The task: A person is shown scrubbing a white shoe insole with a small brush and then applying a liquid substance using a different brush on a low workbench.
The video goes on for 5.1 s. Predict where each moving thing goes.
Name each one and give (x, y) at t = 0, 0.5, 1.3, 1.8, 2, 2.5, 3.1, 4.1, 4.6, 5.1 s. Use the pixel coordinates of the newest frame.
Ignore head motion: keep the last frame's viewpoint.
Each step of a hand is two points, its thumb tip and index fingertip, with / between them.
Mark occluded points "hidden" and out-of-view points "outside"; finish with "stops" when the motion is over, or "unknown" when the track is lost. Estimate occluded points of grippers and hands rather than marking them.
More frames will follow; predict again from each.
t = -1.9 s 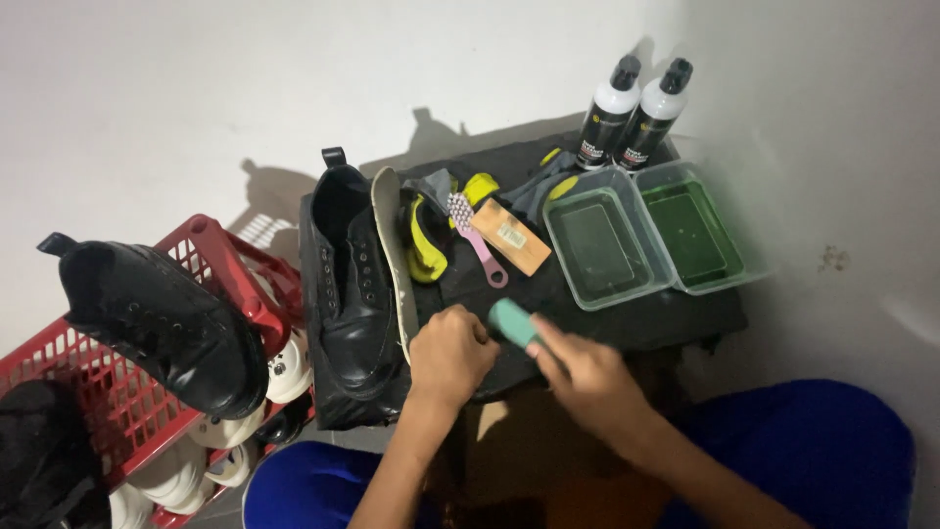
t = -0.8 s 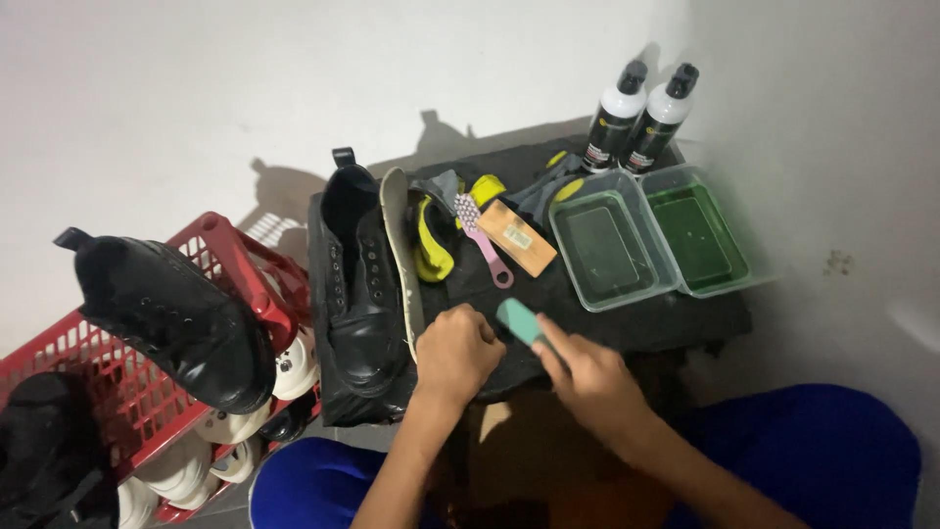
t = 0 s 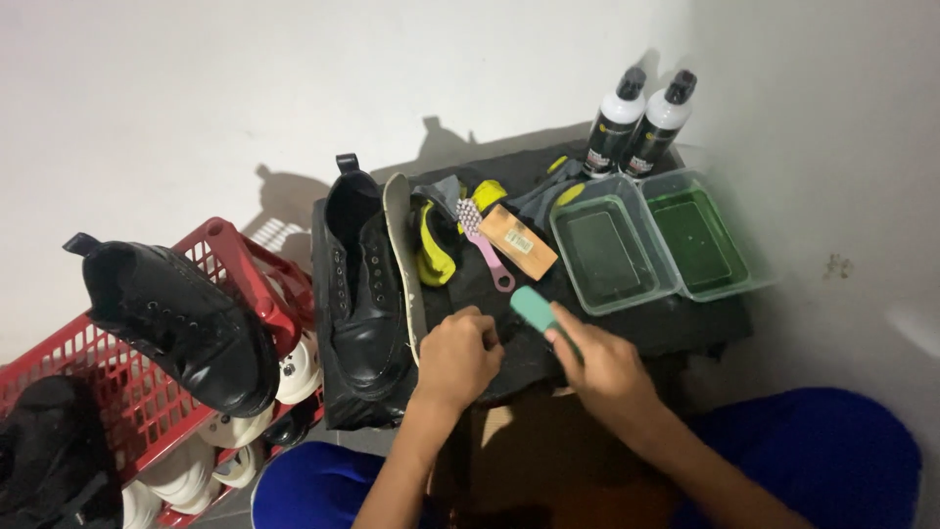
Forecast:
teal plastic scrub brush: (542, 317) (537, 327) (534, 331) (527, 342) (528, 334) (539, 324) (550, 317) (575, 301) stops
black shoelace: (501, 336) (498, 336) (499, 338) (498, 341) (500, 337) (503, 335) (507, 332) (489, 322) (494, 303) (506, 308)
left hand: (490, 347)/(486, 352) (491, 350)/(487, 352) (488, 350)/(485, 357) (492, 350)/(486, 355) (493, 350)/(486, 353) (489, 349)/(484, 357) (489, 349)/(486, 357) (515, 325)/(513, 312) (486, 307)/(471, 289) (536, 320)/(490, 301)
right hand: (558, 345)/(558, 309) (548, 350)/(548, 317) (546, 353)/(542, 320) (538, 363)/(534, 331) (541, 361)/(540, 324) (550, 349)/(552, 314) (565, 341)/(568, 308) (581, 322)/(584, 288) stops

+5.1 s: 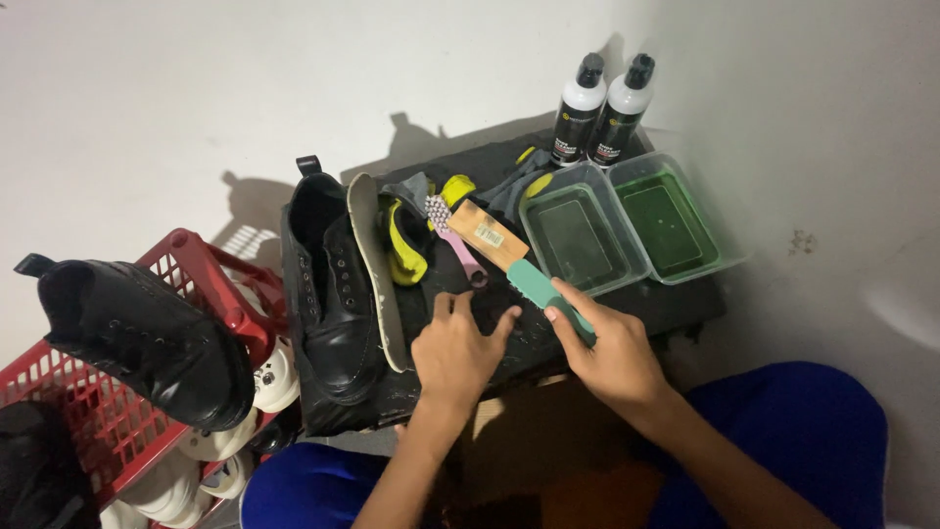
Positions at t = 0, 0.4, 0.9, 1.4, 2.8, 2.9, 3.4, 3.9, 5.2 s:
teal plastic scrub brush: (545, 295) (546, 295) (526, 322) (530, 332) (538, 330) (539, 331) (505, 370) (514, 344) (503, 359)
black shoelace: (485, 306) (503, 317) (497, 326) (496, 327) (493, 329) (491, 328) (484, 333) (479, 337) (480, 326)
left hand: (514, 316)/(469, 300) (496, 328)/(493, 312) (480, 326)/(482, 324) (478, 324)/(480, 320) (479, 332)/(464, 336) (486, 324)/(468, 332) (478, 321)/(466, 322) stops
right hand: (553, 317)/(554, 282) (554, 316)/(555, 281) (537, 348)/(538, 312) (543, 357)/(544, 323) (552, 352)/(550, 321) (554, 352)/(550, 323) (516, 385)/(509, 357) (532, 363)/(514, 333) (515, 377)/(511, 346)

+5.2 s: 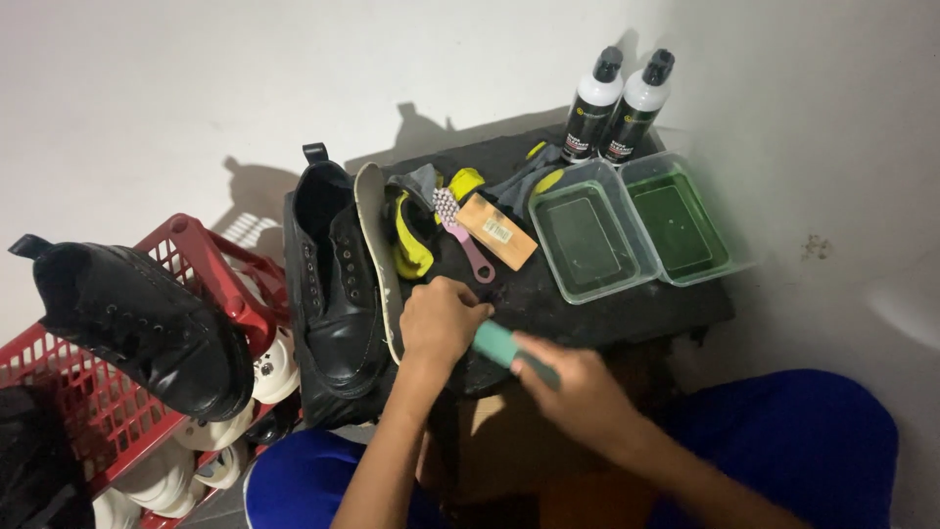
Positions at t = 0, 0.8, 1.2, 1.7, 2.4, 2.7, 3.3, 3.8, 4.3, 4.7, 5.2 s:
teal plastic scrub brush: (508, 351) (527, 334) (532, 338) (571, 300) (573, 297) (580, 293) (577, 292) (583, 282) (547, 314) (515, 324) (536, 304)
white shoe insole: (379, 260) (379, 260) (379, 260) (379, 260) (379, 260) (375, 237) (397, 256) (480, 314) (482, 329) stops
black shoelace: (485, 317) (487, 332) (490, 334) (482, 301) (448, 263) stops
left hand: (481, 314)/(470, 314) (483, 311)/(470, 310) (485, 311)/(471, 305) (490, 305)/(469, 305) (451, 282)/(438, 282) (416, 271)/(376, 246) (398, 277)/(377, 249) (460, 346)/(466, 325) (484, 361)/(476, 329) (487, 351)/(480, 323) (487, 366)/(482, 321)
right hand: (521, 370)/(516, 338) (536, 356)/(529, 328) (545, 359)/(531, 331) (581, 316)/(570, 284) (585, 311)/(576, 278) (588, 312)/(581, 276) (586, 310)/(580, 277) (589, 303)/(588, 267) (556, 337)/(553, 302) (529, 351)/(520, 316) (547, 335)/(543, 295)

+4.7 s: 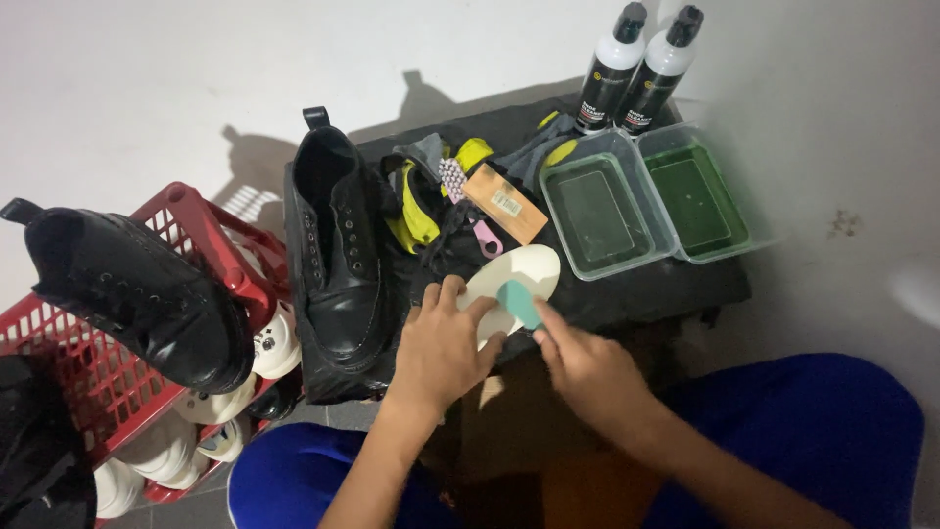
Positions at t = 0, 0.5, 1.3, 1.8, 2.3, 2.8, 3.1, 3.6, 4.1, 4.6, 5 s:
teal plastic scrub brush: (524, 309) (547, 288) (550, 285) (529, 293) (524, 292) (530, 274) (525, 274) (519, 280) (517, 296) (524, 286) (509, 297)
white shoe insole: (488, 306) (488, 309) (495, 310) (490, 313) (486, 318) (485, 321) (485, 322) (484, 323) (487, 324) (475, 321) (476, 334)
left hand: (494, 336)/(487, 307) (494, 352)/(489, 304) (489, 345)/(484, 307) (495, 334)/(485, 301) (493, 339)/(486, 307) (493, 340)/(484, 310) (492, 341)/(485, 311) (491, 343)/(484, 312) (492, 351)/(490, 319) (494, 357)/(490, 320) (517, 359)/(492, 315)
right hand: (539, 337)/(529, 300) (558, 320)/(554, 279) (563, 314)/(560, 274) (543, 328)/(534, 288) (546, 328)/(525, 294) (546, 311)/(536, 278) (542, 311)/(533, 277) (537, 307)/(522, 282) (535, 315)/(516, 287) (542, 314)/(527, 283) (539, 330)/(519, 293)

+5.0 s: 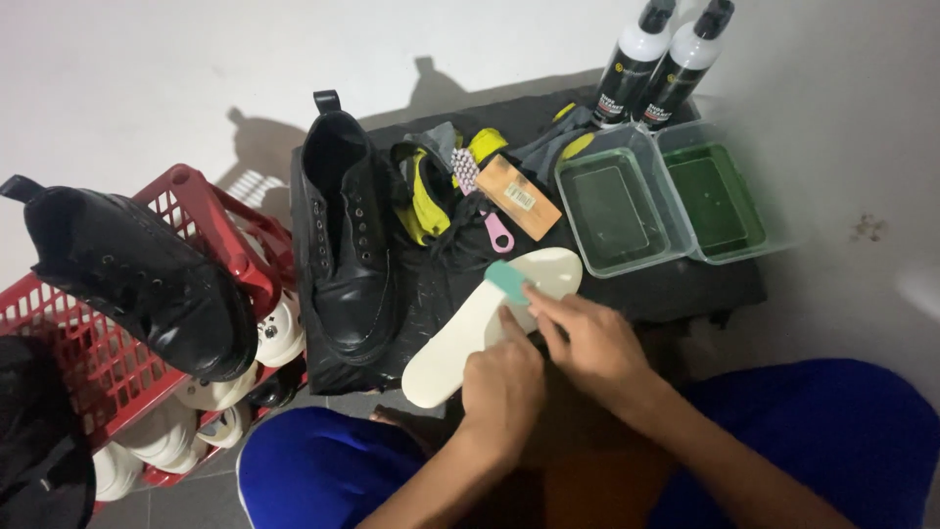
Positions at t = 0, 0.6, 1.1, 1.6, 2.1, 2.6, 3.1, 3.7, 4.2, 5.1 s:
teal plastic scrub brush: (515, 288) (512, 290) (509, 294) (522, 282) (517, 281) (516, 286) (516, 284) (516, 286) (539, 269) (526, 281)
left hand: (522, 351)/(497, 306) (526, 370)/(503, 313) (509, 374)/(504, 320) (511, 370)/(505, 312) (516, 371)/(496, 313) (519, 378)/(505, 320) (520, 379)/(506, 322) (525, 389)/(506, 326) (528, 386)/(507, 341) (525, 379)/(512, 331)
right hand: (545, 322)/(526, 284) (541, 323)/(526, 291) (543, 330)/(523, 298) (551, 315)/(537, 281) (547, 320)/(533, 282) (549, 327)/(531, 291) (549, 331)/(528, 290) (554, 329)/(528, 292) (566, 310)/(551, 275) (552, 319)/(538, 286)

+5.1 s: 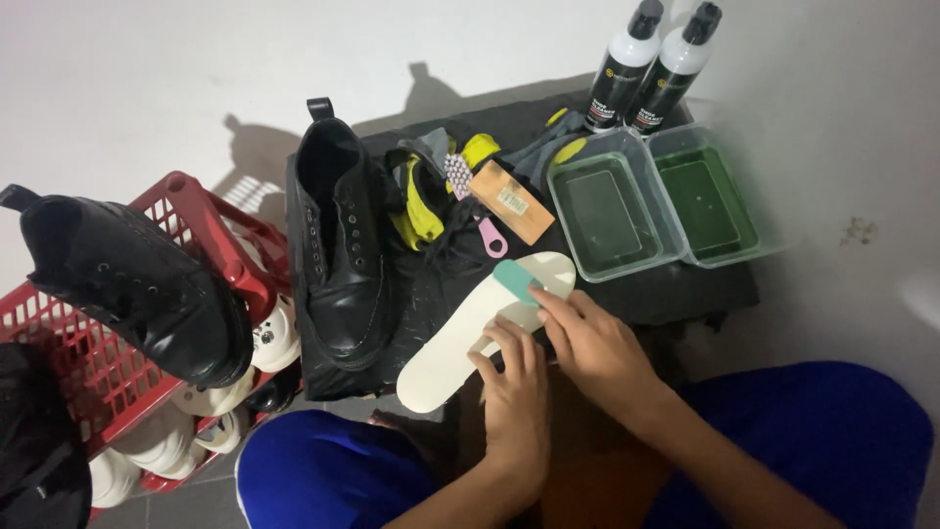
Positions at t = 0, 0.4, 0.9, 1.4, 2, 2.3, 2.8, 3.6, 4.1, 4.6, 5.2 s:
teal plastic scrub brush: (521, 285) (477, 234) (413, 269) stops
wooden block brush: (511, 201) (511, 201) (495, 200) (517, 272) (518, 281) (509, 287) (520, 276) (524, 271) (509, 282) (501, 296) (492, 300)
left hand: (522, 383)/(508, 335) (519, 381)/(524, 341) (524, 369)/(508, 333) (532, 382)/(512, 335) (534, 391)/(513, 339) (531, 390)/(511, 340) (534, 392)/(513, 337) (531, 389)/(510, 337) (534, 387)/(512, 337) (526, 385)/(509, 339) (518, 401)/(519, 348)
right hand: (547, 323)/(533, 291) (494, 289)/(482, 247) (487, 227)/(487, 172) (521, 297)/(503, 247) (518, 310)/(509, 269) (507, 326)/(498, 288) (507, 323)/(510, 269) (524, 303)/(513, 263) (509, 313)/(499, 281) (500, 334)/(493, 303) (495, 341)/(482, 305)

